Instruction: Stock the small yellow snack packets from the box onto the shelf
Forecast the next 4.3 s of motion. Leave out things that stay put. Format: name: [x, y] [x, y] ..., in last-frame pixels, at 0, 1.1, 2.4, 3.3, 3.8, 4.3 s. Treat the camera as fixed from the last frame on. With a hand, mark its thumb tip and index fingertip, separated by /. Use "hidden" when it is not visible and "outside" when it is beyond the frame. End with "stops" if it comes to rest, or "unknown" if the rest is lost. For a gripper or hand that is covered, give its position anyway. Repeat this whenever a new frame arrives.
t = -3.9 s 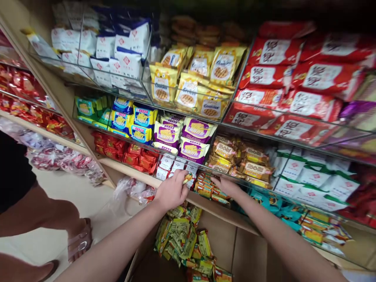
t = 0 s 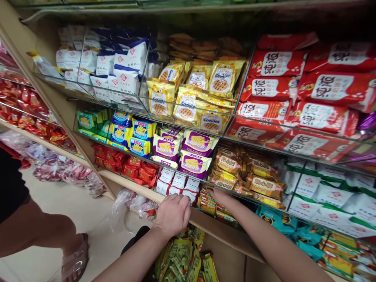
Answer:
left hand: [187, 204]/[187, 205] [189, 204]/[188, 203] [190, 203]/[189, 203] [190, 203]/[187, 203] outside outside

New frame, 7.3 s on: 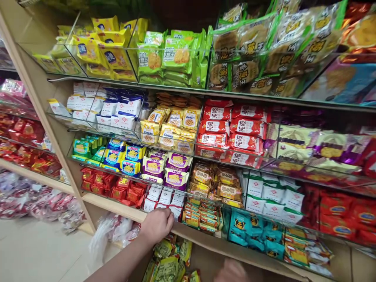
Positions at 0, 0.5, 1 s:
left hand: [171, 213]/[168, 220] outside outside/[198, 280]

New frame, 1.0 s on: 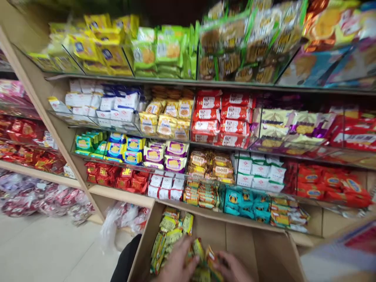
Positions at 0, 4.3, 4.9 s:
small yellow-orange snack packet: hidden [196, 234] [202, 249]
left hand: [197, 256]/[199, 239] [179, 192]/[175, 197] [179, 195]/[176, 200]

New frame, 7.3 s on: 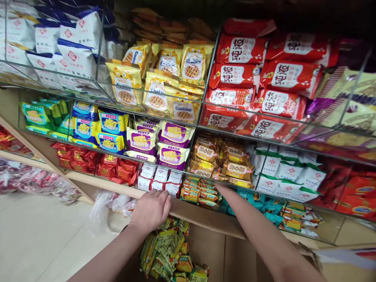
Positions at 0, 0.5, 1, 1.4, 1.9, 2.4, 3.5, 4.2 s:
small yellow-orange snack packet: [199, 274] [199, 274] [199, 274] [199, 274] [210, 279] outside outside hidden
left hand: [170, 197]/[167, 202] [170, 197]/[167, 201] [170, 198]/[166, 202] [172, 200]/[166, 203] [182, 225]/[188, 210] [223, 265]/outside [229, 269]/[229, 251] [174, 197]/[171, 194]

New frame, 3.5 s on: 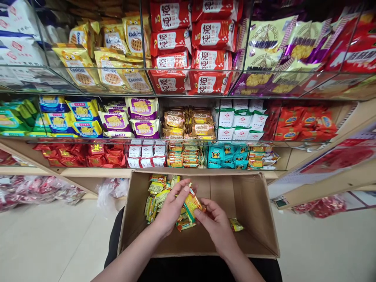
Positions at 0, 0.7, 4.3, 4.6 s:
left hand: [188, 187]/[192, 181] [154, 162]/[153, 164] unknown
right hand: [194, 210]/[193, 202] [196, 157]/[194, 153] unknown

